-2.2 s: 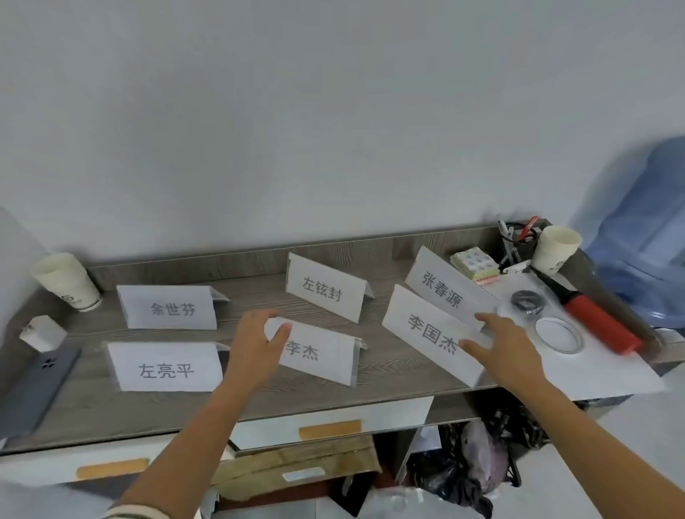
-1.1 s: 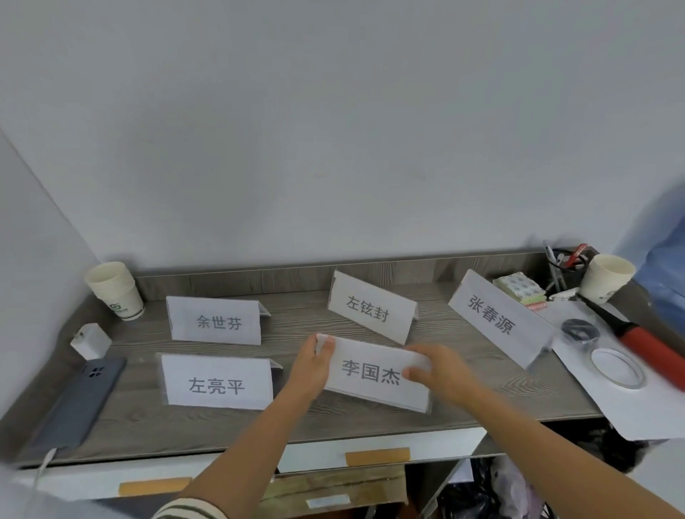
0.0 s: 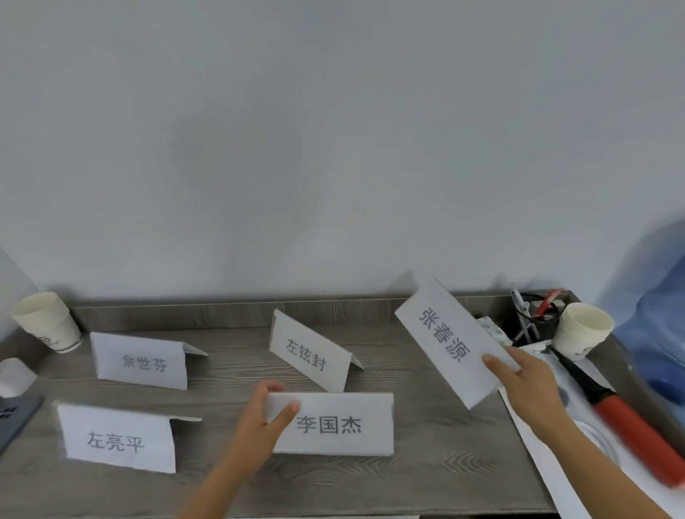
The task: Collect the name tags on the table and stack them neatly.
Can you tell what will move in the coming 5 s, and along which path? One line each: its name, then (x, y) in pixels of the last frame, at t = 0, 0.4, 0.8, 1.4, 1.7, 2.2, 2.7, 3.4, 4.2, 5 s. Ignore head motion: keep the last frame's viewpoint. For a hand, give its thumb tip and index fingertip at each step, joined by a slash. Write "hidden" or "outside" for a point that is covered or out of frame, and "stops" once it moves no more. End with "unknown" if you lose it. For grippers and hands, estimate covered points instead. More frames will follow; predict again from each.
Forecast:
white name tag 左亮平: (117, 438) (117, 438) (117, 438) (117, 438) (117, 438) (117, 438) (117, 438) (117, 438) (217, 362) (329, 408)
white name tag 左铉封: (310, 352) (310, 352) (310, 352) (310, 352) (310, 352) (321, 328) (332, 415) (348, 414) (348, 414) hidden
white name tag 张春源: (452, 340) (338, 406) (327, 419) (327, 419) (327, 419) (327, 419) hidden hidden hidden hidden
left hand: (298, 406)/(289, 396) (254, 366)/(283, 378) (269, 372)/(284, 372) (272, 378)/(286, 395) (274, 377)/(283, 399) (264, 374)/(285, 386) (263, 359)/(281, 359) (83, 397)/(101, 373) (156, 354)/(142, 316) (249, 374)/(242, 342)
right hand: (485, 355)/(482, 350) (383, 392)/(370, 379) (356, 404)/(347, 394) (358, 370)/(363, 365) (331, 345)/(345, 326) (373, 325)/(360, 317) (366, 405)/(366, 373) (186, 401)/(192, 380) (278, 337)/(263, 332) (352, 379)/(357, 361)

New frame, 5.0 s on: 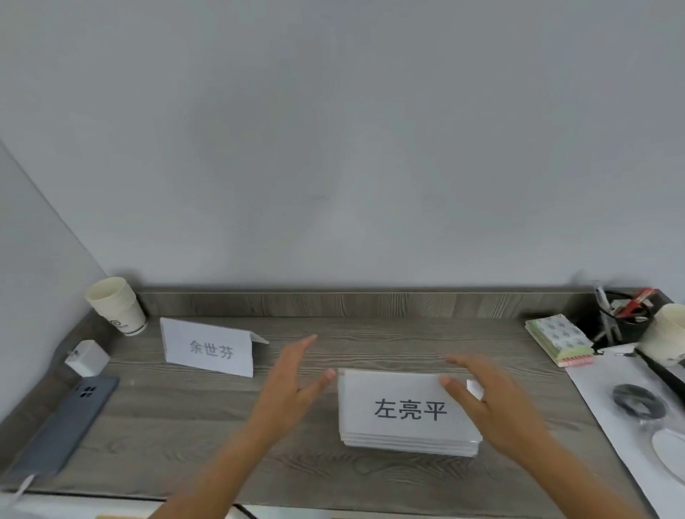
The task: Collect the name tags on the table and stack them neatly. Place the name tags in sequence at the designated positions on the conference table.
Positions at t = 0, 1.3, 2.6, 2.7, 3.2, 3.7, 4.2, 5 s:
white name tag 余世芬: (209, 347) (275, 333) (411, 401) (413, 402) (464, 407) outside hidden hidden
left hand: (331, 370)/(318, 336) (260, 340)/(267, 312) (356, 351)/(354, 357) (358, 352)/(352, 362) (410, 336)/(416, 345) outside unknown
right hand: (441, 380)/(440, 360) (419, 396)/(428, 364) (462, 361)/(461, 350) (463, 358)/(463, 352) (543, 387)/(533, 377) outside unknown

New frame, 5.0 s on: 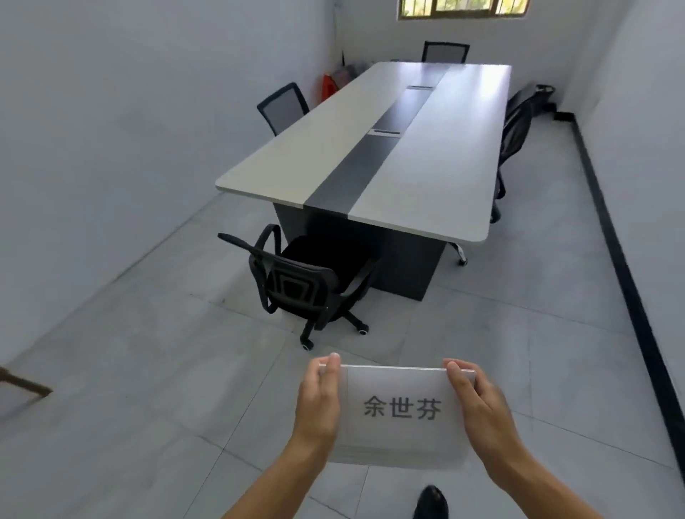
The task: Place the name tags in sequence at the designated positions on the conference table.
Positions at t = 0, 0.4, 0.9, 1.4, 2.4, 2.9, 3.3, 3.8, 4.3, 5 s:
white name tag 余世芬: (399, 407) (442, 280) (445, 211) (441, 178) (424, 133) (375, 148) (365, 152) stops
left hand: (331, 351)/(343, 371) (401, 236)/(406, 253) (425, 181)/(419, 189) (428, 167)/(424, 161) (395, 116)/(391, 117) (340, 176)/(330, 177) (340, 180)/(330, 184) (340, 180)/(330, 185) (341, 180)/(330, 182) (421, 182)/(424, 175)
right hand: (451, 365)/(440, 368) (480, 247)/(471, 254) (475, 185)/(467, 193) (464, 163)/(460, 168) (440, 124)/(439, 126) (386, 140)/(386, 144) (375, 146)/(376, 147) (376, 145)/(380, 146) (390, 142)/(394, 143) (448, 164)/(452, 169)

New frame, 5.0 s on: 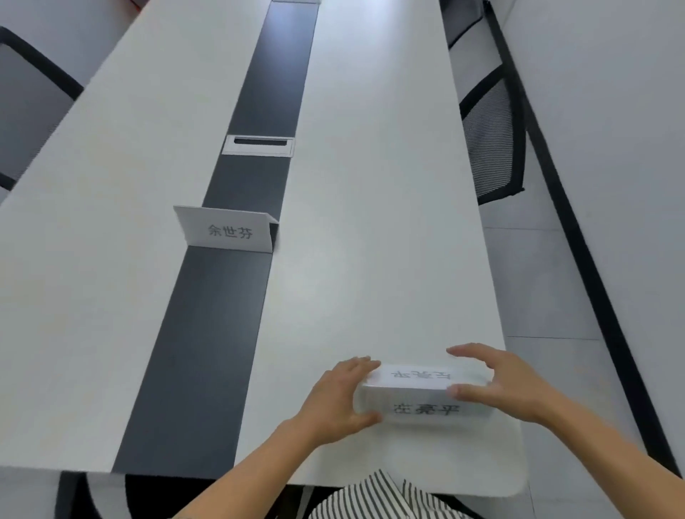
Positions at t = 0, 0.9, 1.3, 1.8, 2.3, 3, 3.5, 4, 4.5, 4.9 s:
white name tag 左亮平: (426, 398) (301, 382) outside outside outside outside outside outside outside outside
white name tag 左铉封: hidden (474, 446) outside hidden hidden hidden outside outside outside outside
left hand: (383, 414)/(379, 358) (284, 489)/(289, 462) outside unknown
right hand: (448, 392)/(444, 351) (475, 420)/(459, 381) (389, 441)/(375, 400) outside outside outside outside outside outside outside

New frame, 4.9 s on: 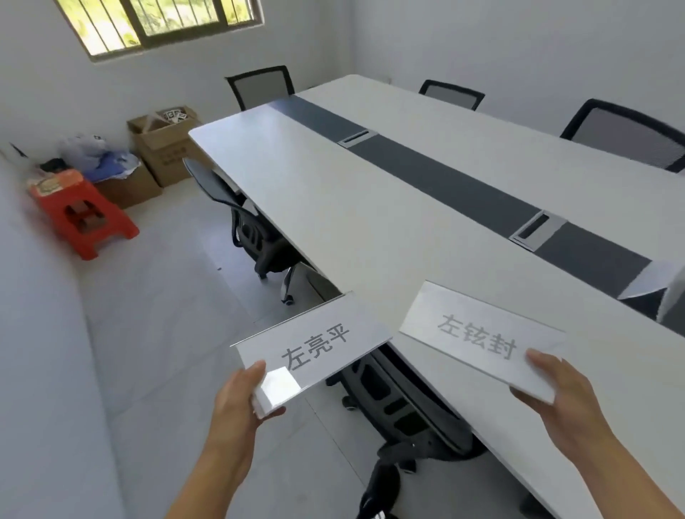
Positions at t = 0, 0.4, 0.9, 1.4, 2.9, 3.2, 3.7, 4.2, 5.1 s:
white name tag 左亮平: (312, 351) (316, 264) (333, 219) (360, 213) (367, 218) (331, 209) (194, 212) (149, 197) (204, 127)
white name tag 左铉封: (483, 337) (451, 288) (457, 309) (467, 303) (514, 253) (520, 251) stops
left hand: (266, 366)/(279, 367) (279, 257)/(291, 263) (308, 202)/(315, 211) (338, 198)/(337, 208) (342, 203)/(346, 211) (303, 191)/(310, 203) (147, 195)/(165, 215) (109, 192)/(120, 197) (194, 110)/(200, 116)
right hand: (528, 354)/(521, 347) (464, 279)/(472, 279) (466, 298)/(471, 289) (464, 268)/(466, 263) (488, 233)/(504, 211) (388, 184)/(386, 189) (220, 189)/(219, 199) (166, 175)/(168, 183) (206, 118)/(210, 121)

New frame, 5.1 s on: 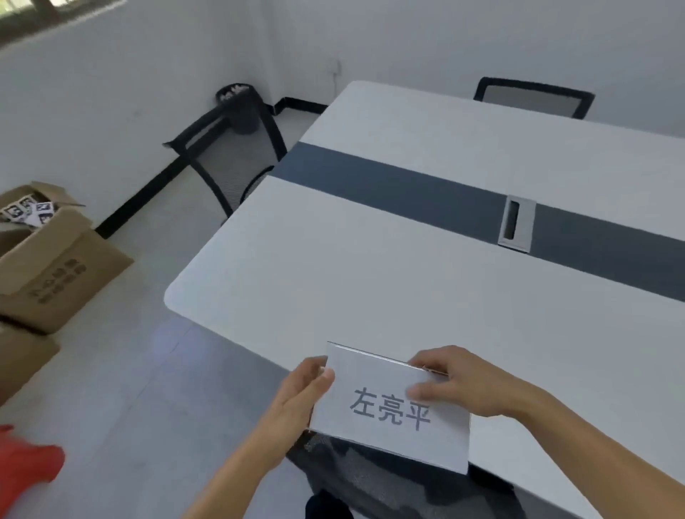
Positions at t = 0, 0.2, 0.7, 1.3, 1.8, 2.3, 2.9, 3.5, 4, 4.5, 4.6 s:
white name tag 左亮平: (392, 407) (424, 333) (470, 266) (485, 247) (487, 245) (482, 247) (482, 247) hidden hidden hidden hidden
left hand: (333, 367)/(342, 363) (346, 305)/(346, 304) (360, 325)/(344, 302) (362, 322)/(343, 306) (361, 322)/(344, 306) (350, 332)/(349, 326) (461, 513)/(465, 515) outside unknown
right hand: (409, 391)/(405, 385) (436, 324)/(438, 316) (487, 259)/(487, 253) (477, 258)/(488, 232) (483, 259)/(491, 229) (481, 398)/(480, 394) outside unknown

